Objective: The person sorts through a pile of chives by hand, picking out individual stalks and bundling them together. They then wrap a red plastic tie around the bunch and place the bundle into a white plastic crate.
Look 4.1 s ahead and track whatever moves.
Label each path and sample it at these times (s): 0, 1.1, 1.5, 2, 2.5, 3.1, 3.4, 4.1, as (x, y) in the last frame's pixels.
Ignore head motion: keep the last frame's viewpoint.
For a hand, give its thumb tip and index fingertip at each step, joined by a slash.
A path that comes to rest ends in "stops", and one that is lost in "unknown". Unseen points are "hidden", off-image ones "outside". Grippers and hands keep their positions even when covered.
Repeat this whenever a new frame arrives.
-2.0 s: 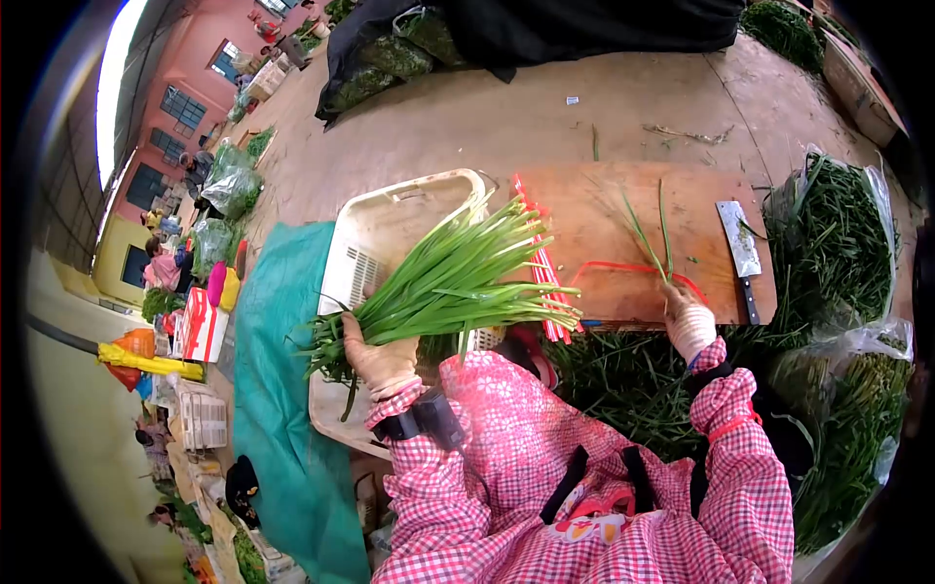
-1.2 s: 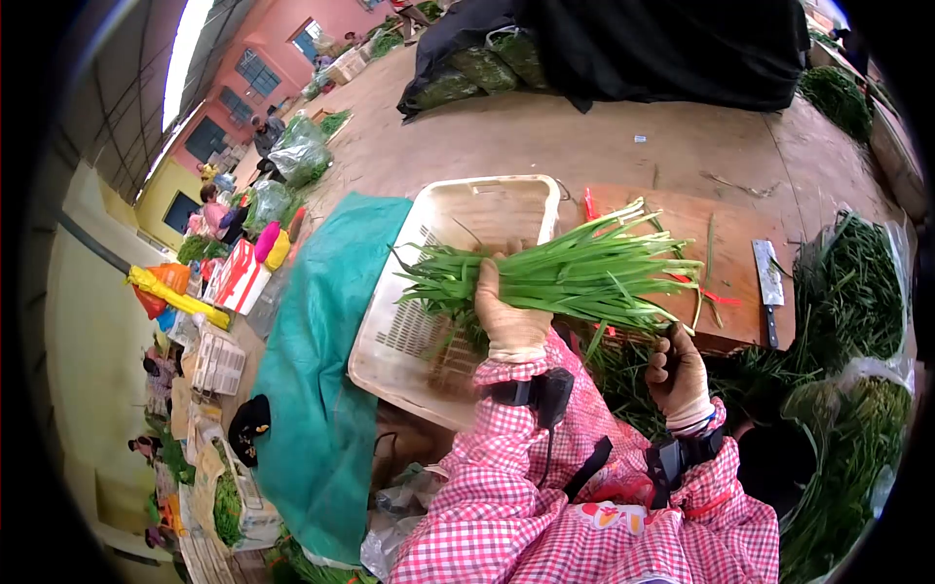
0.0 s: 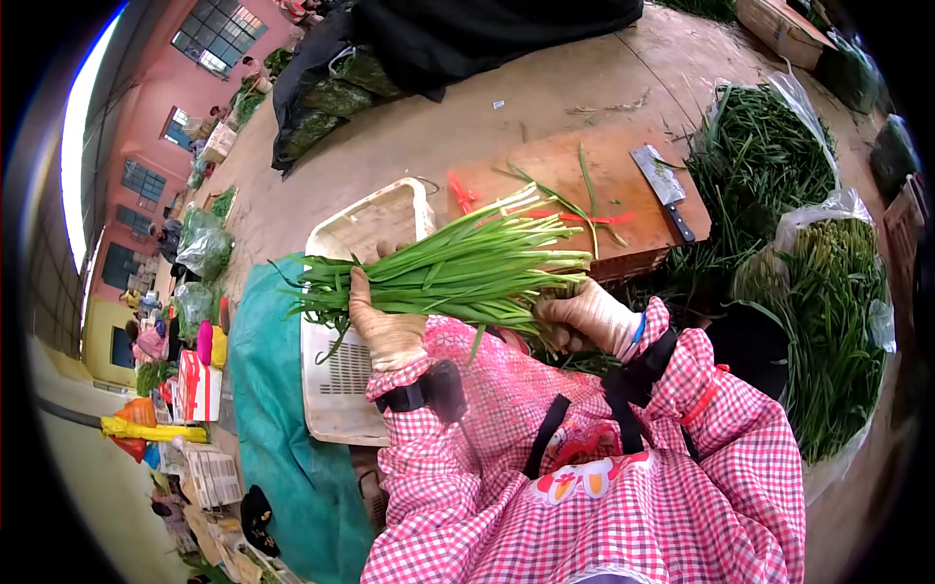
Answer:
bunch of green chives: (446, 274) (450, 287) (462, 290) (472, 293) (469, 288) (487, 295) (468, 279) (587, 229)
left hand: (352, 271)/(369, 263) (352, 294)/(370, 286) (363, 295)/(390, 271) (371, 289)/(390, 280) (374, 291)/(394, 282) (384, 274)/(409, 268) (357, 260)/(380, 254) (595, 162)/(610, 179)
right hand: (537, 308)/(542, 316) (559, 299)/(554, 298) (562, 296)/(553, 301) (584, 316)/(567, 315) (634, 311)/(635, 281) (622, 319)/(613, 296) (641, 345)/(637, 332) (632, 314)/(600, 220)

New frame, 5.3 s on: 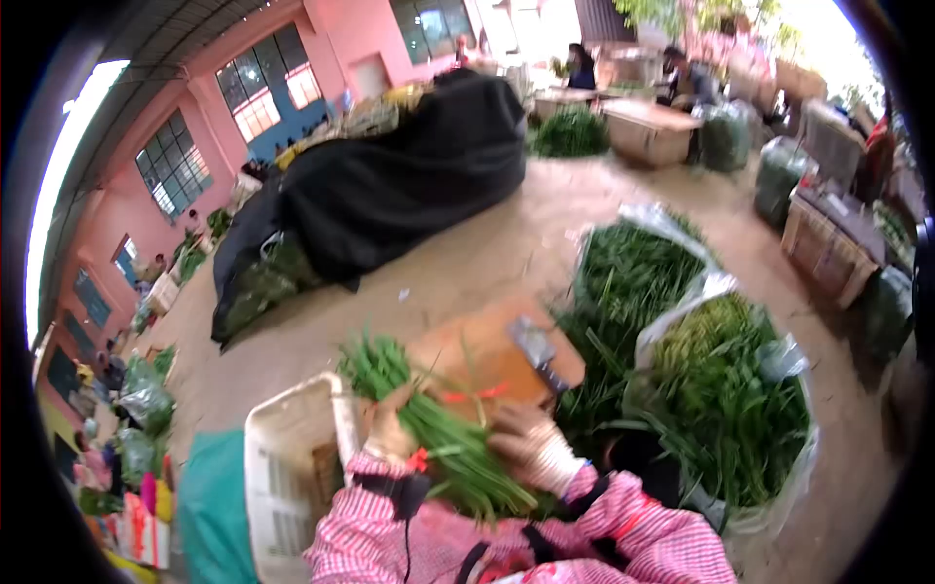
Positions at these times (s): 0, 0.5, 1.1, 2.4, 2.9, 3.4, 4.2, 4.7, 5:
bunch of green chives: (435, 431) (402, 429) (384, 418) (497, 408) (541, 395) (469, 364) (452, 370) stops
red plastic tie: (470, 396) (470, 396) (470, 396) (470, 396) (470, 396) (414, 388) (447, 389) (453, 391) (455, 392)
left hand: (405, 381)/(426, 390) (345, 382)/(357, 384) (336, 366)/(347, 374) (517, 360)/(514, 365) (430, 380)/(426, 374) (408, 400)/(397, 388) (410, 405)/(412, 411) (412, 410)/(412, 413) (412, 413)/(413, 417)
right hand: (504, 457)/(496, 442) (509, 476)/(502, 466) (541, 478)/(534, 471) (504, 427)/(480, 421) (531, 409)/(505, 397) (454, 355)/(449, 363) (460, 341)/(462, 333) (479, 399)/(492, 402) (481, 406)/(490, 409)

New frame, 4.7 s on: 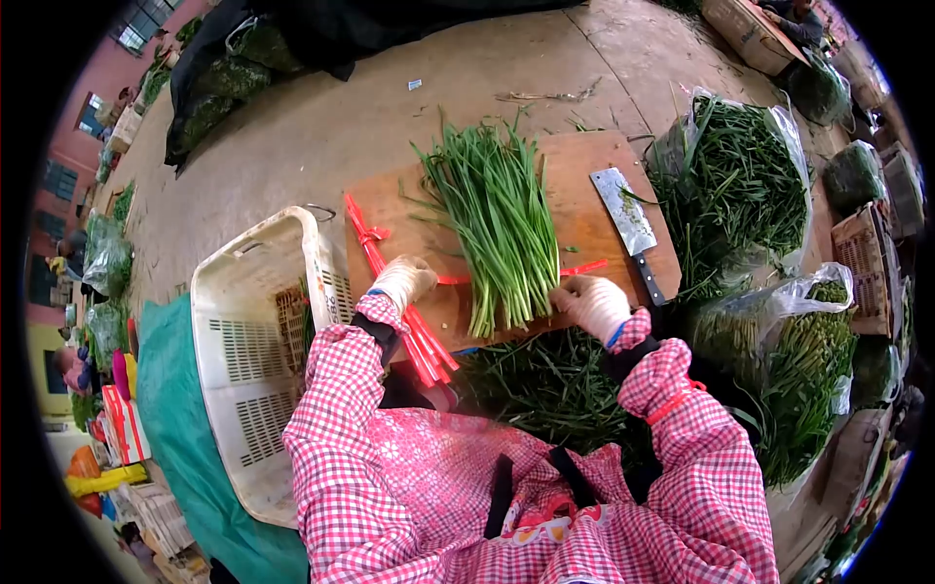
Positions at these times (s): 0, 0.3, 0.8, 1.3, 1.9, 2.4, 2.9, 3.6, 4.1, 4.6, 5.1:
red plastic tie: (519, 274) (519, 275) (504, 272) (502, 266) (521, 350) stops
left hand: (433, 280)/(430, 280) (432, 284)/(429, 286) (426, 275)/(420, 282) (426, 275)/(419, 271) (443, 207)/(441, 215) (764, 457)/(753, 449) (767, 527)/(756, 524) (763, 528)/(758, 527) (769, 476)/(778, 463) (770, 479)/(780, 466) (785, 505)/(784, 497)
right hand: (555, 293)/(566, 297) (551, 302)/(558, 304) (576, 250)/(575, 262) (571, 246)/(572, 242) (584, 340)/(591, 278) (785, 497)/(791, 482) (740, 494)/(768, 472) (748, 480)/(774, 464) (802, 475)/(816, 470) (805, 460)/(820, 446) (778, 476)/(806, 457)

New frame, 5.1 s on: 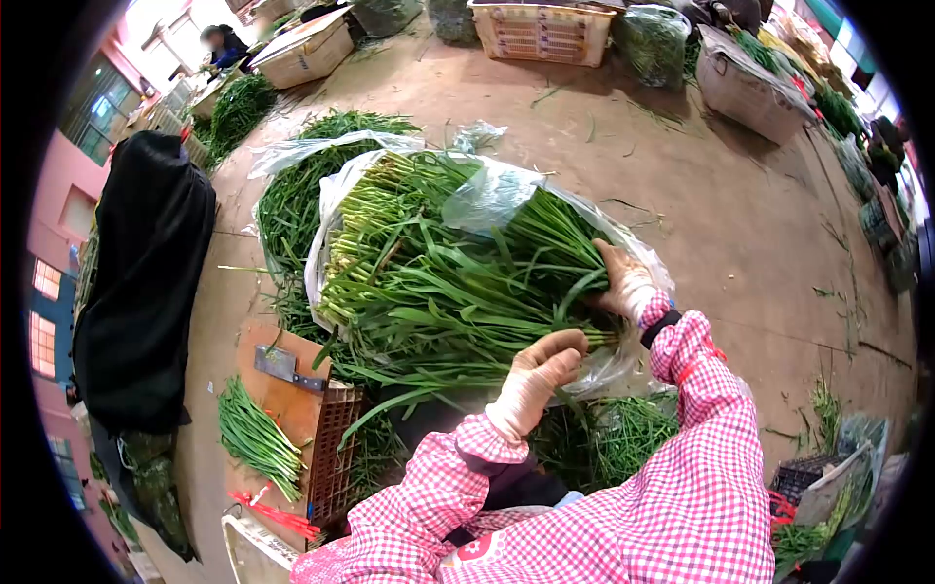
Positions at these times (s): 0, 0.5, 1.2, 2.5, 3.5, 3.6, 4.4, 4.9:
bunch of green chives: (558, 251) (544, 253) (515, 310) (447, 321) (269, 422) (276, 429) (246, 456) (171, 400)
left hand: (571, 354)/(579, 336) (573, 339)/(571, 325) (537, 347)/(554, 344) (491, 375)/(511, 362) (297, 479)/(307, 443) (317, 496)/(310, 459) (288, 514)/(279, 478) (189, 430)/(180, 409)
right hand: (593, 300)/(599, 241) (593, 312)/(601, 265) (639, 312)/(634, 308) (531, 343)/(541, 312) (460, 463)/(449, 418) (385, 501)/(365, 453) (258, 495)/(245, 476) (187, 436)/(172, 421)

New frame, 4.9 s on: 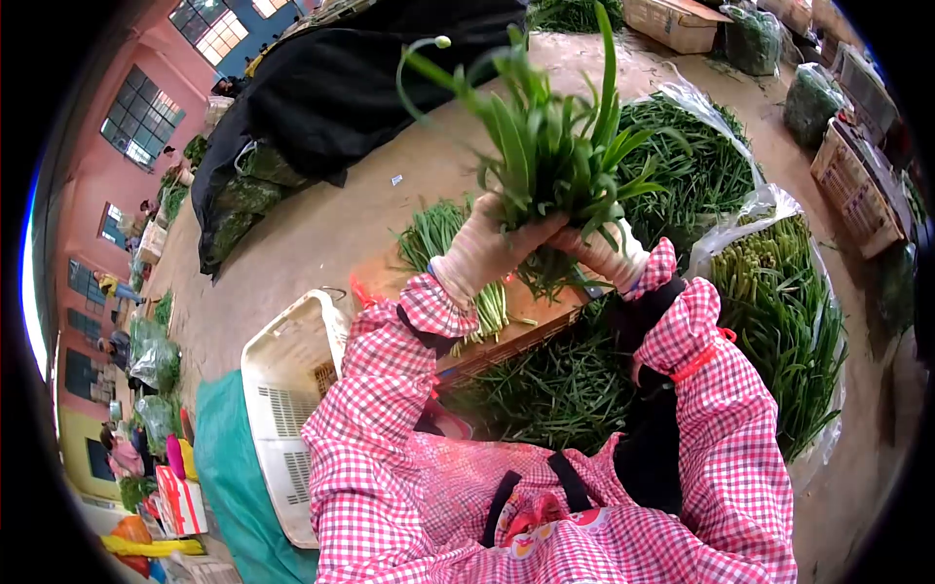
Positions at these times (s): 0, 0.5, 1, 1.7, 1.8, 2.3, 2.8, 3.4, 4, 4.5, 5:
bunch of green chives: (552, 175) (537, 218) (466, 345) (380, 425) (380, 425) (320, 456) (337, 459) (331, 345) (361, 372) (357, 407) (374, 432)
left hand: (560, 227)/(563, 197) (555, 252)/(563, 226) (505, 366)/(502, 313) (298, 429)/(315, 428) (296, 428)/(312, 429) (225, 438)/(243, 439) (202, 385)/(218, 400) (227, 364)/(242, 361) (239, 366)/(254, 369) (218, 394)/(233, 396) (220, 413)/(235, 415)
right hand: (539, 228)/(526, 192) (529, 260)/(514, 218) (505, 420)/(484, 352) (522, 450)/(523, 429) (527, 446)/(530, 426) (553, 434)/(532, 376) (495, 491)/(469, 483) (599, 486)/(585, 439) (468, 493)/(453, 477) (555, 442)/(554, 380) (579, 458)/(572, 439)

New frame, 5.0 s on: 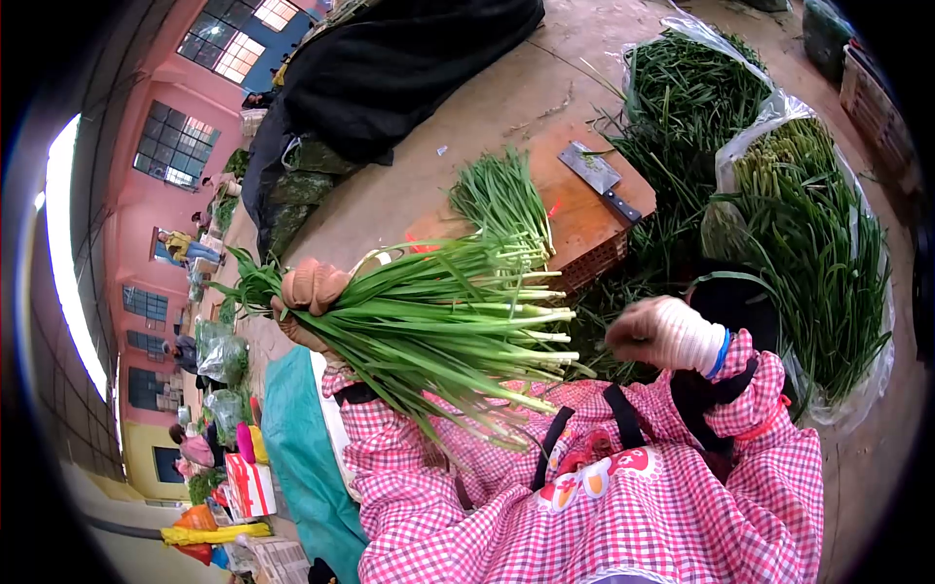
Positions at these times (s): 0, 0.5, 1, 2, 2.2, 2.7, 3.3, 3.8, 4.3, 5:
bunch of green chives: (416, 321) (428, 335) (420, 351) (421, 369) (406, 372) (393, 363) (393, 310) (386, 314) (410, 324) (408, 329)
left hand: (277, 305)/(291, 312) (276, 327)/(308, 337) (269, 337)/(297, 349) (270, 360)/(297, 368) (250, 364)/(271, 371) (243, 305)/(258, 315) (279, 312)/(296, 311) (271, 329)/(278, 326) (276, 323)/(288, 327) (284, 318)/(297, 324)
right hand: (621, 357)/(614, 339) (556, 284)/(525, 293) (649, 349)/(648, 320) (637, 357)/(634, 343) (633, 333)/(617, 282) (532, 382)/(533, 397) (568, 351)/(547, 306) (543, 390)/(532, 398) (509, 325)/(491, 287) (618, 269)/(605, 278)

